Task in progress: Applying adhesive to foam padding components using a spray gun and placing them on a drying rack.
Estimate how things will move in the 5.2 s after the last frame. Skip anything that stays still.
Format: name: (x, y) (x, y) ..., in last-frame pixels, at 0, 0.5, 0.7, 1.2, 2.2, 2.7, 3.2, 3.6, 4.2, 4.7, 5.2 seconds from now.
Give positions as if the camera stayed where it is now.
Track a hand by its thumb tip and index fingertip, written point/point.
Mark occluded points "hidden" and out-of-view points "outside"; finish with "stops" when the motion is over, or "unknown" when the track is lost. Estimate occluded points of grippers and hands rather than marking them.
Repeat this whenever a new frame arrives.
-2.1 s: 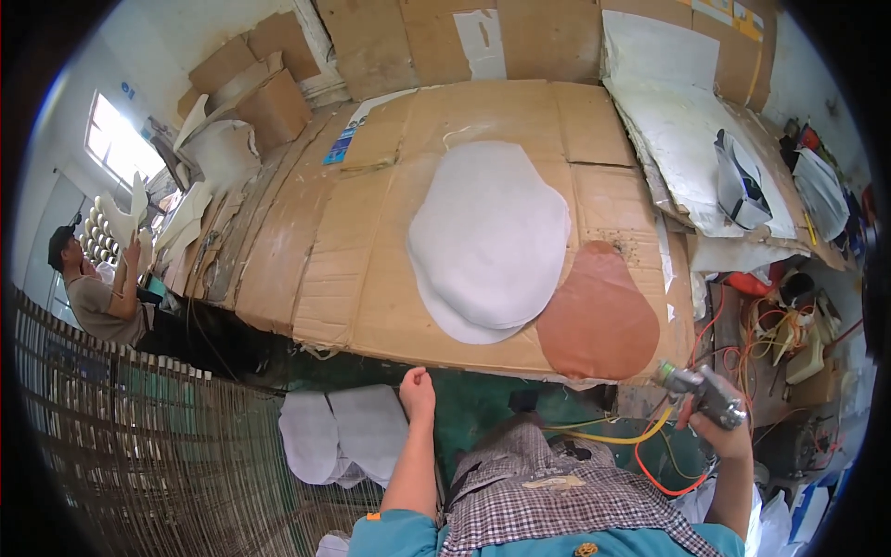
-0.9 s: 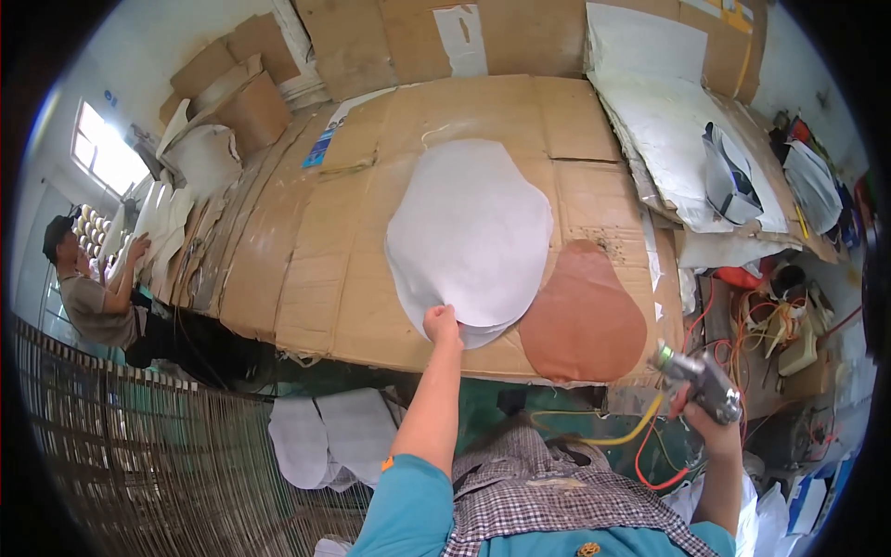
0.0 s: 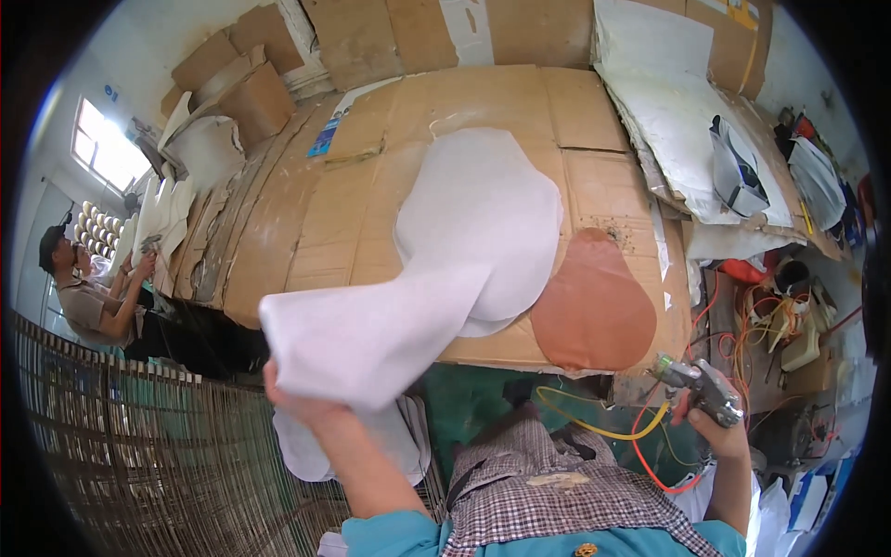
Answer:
metal spray gun: (704, 389) (712, 409) (730, 411) (715, 392) (710, 422) (717, 432) (726, 374) (700, 363) (621, 248) (580, 266) (580, 266)
white saddle-shaped sheet: (369, 334) (298, 414) (291, 427) (300, 429) (306, 414) (308, 408) (310, 409) (325, 409) (331, 441) (390, 506) outside
left hand: (279, 355)/(298, 322) (244, 393)/(270, 357) stops
right hand: (694, 411)/(698, 365) (698, 433)/(707, 391) (710, 440)/(723, 399) (696, 424)/(702, 390) (689, 446)/(699, 405) (697, 458)/(708, 411) (704, 402)/(713, 368) (688, 385)/(695, 339) (608, 263)/(615, 243) (405, 421)/(399, 416) (354, 534)/(349, 524)

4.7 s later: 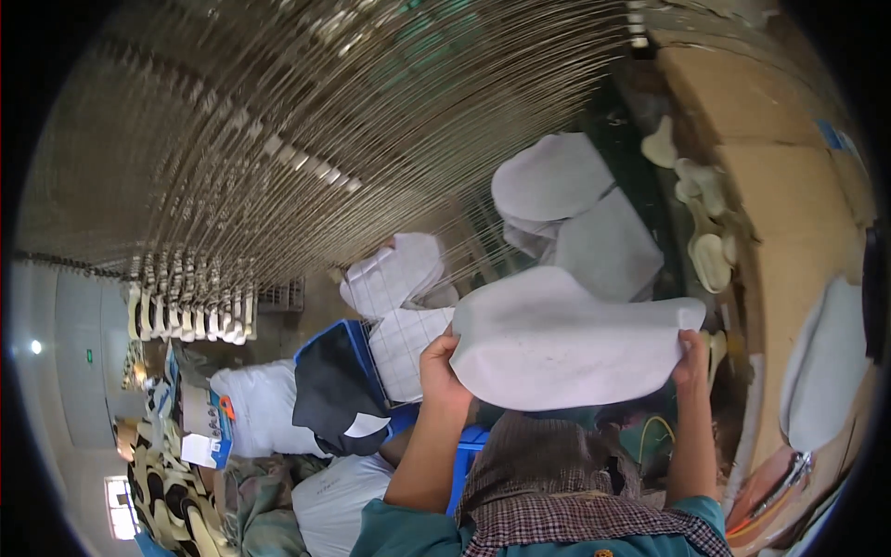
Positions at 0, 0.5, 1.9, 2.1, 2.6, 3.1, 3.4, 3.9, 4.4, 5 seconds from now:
white saddle-shaped sheet: (568, 345) (422, 300) (383, 281) stops
white saddle-shaped sheet: (824, 362) (824, 362) (773, 375) (758, 375) (618, 337) (428, 338) (406, 340) (421, 338) (404, 351) (412, 352)
left hand: (453, 342)/(466, 312) (330, 309)/(332, 302) (733, 400)/(737, 383) (703, 396)/(707, 377) (506, 351)/(511, 331) (347, 368)/(345, 361) (374, 390)/(370, 385) (385, 375)/(389, 379) (370, 400)/(372, 399) (397, 415)/(398, 416)
right hand: (679, 334)/(675, 319) (472, 289)/(479, 276) (798, 408)/(810, 406) (817, 410)/(821, 413) (706, 355)/(706, 351) (489, 358)/(489, 357) (518, 385)/(519, 383) (460, 370)/(461, 372) (448, 369)/(451, 370) (496, 373)/(496, 371)

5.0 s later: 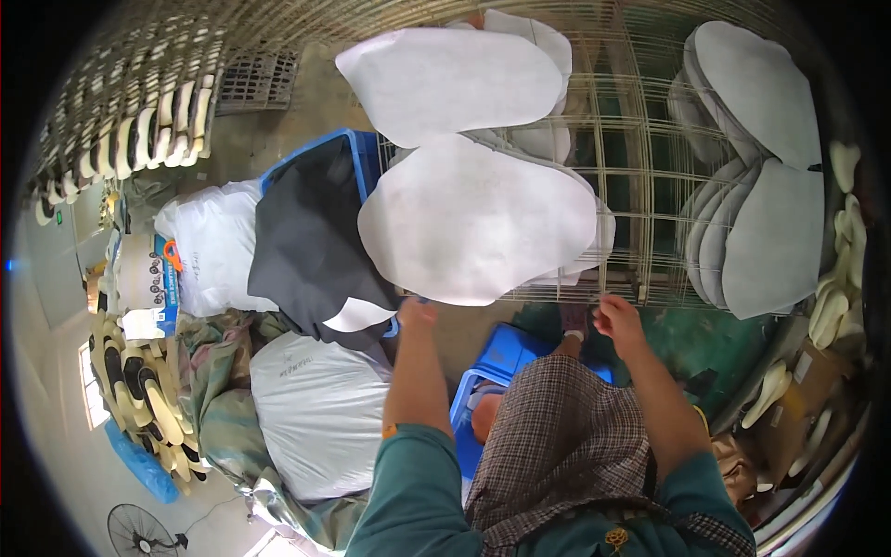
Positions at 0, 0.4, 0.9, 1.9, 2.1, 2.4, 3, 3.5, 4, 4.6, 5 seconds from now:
metal spray gun: hidden hidden (757, 531) hidden hidden hidden outside outside outside outside outside
left hand: (408, 298)/(410, 297) (542, 336)/(538, 327) (738, 397)/(739, 372) unknown
right hand: (599, 305)/(596, 299) (775, 477)/(783, 469) (744, 553)/outside unknown

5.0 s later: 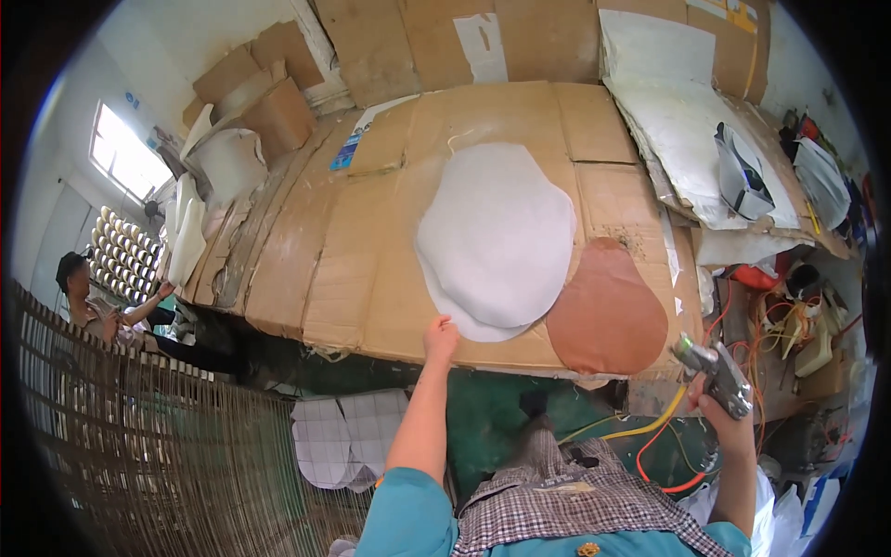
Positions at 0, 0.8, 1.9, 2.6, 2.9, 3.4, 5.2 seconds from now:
metal spray gun: (717, 373) (705, 355) (703, 360) (708, 376) (717, 373) (718, 415) (718, 359)
white saddle-shaped sheet: (497, 234) (493, 234) (496, 232) (410, 332) (340, 438) (329, 455) (349, 409)
left hand: (452, 326)/(448, 319) (469, 306)/(466, 310) (500, 314)/(493, 309) (324, 355)/(324, 328) (255, 421)/(270, 390) (243, 442)/(258, 417) (278, 398)/(297, 369)
right hand: (698, 400)/(707, 357) (696, 378)/(697, 335) (694, 384)/(694, 341) (702, 399)/(703, 351) (704, 398)/(709, 355) (703, 442)/(711, 391) (706, 392)/(711, 351)

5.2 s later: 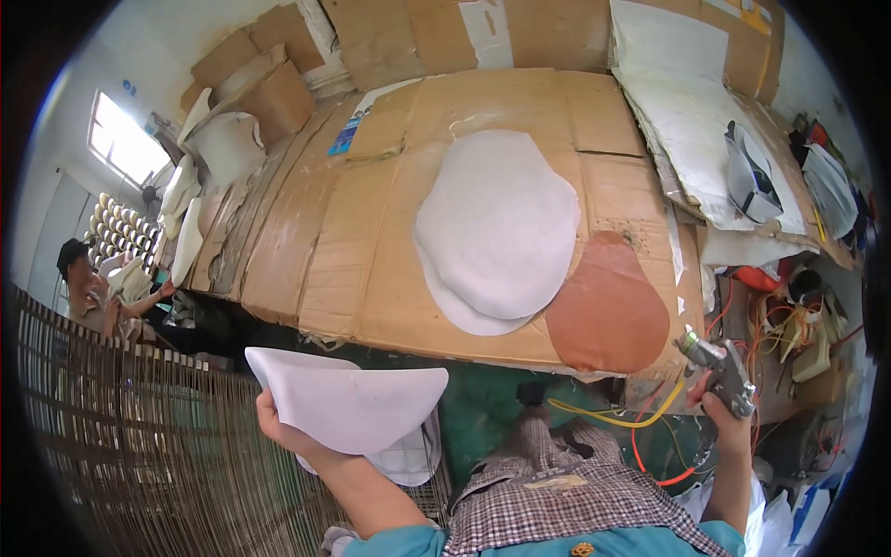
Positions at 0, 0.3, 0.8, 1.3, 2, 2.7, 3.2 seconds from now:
metal spray gun: (720, 368) (726, 341) (705, 302) (570, 263) stops
white saddle-shaped sheet: (345, 401) (359, 406) (364, 423) (365, 425) (349, 419) (314, 433) (314, 433)
left hand: (273, 394)/(291, 364) (279, 397)/(293, 378) (277, 418)/(288, 397) (282, 439)/(271, 421) (293, 474)/(291, 467) (354, 450)/(352, 446) (454, 350)/(456, 338)
right hand: (705, 401)/(713, 359) (713, 375)/(715, 338) (696, 326)/(691, 319) (498, 332)/(503, 329) (330, 373)/(327, 366) (424, 332)/(418, 322) (494, 310)/(494, 309)

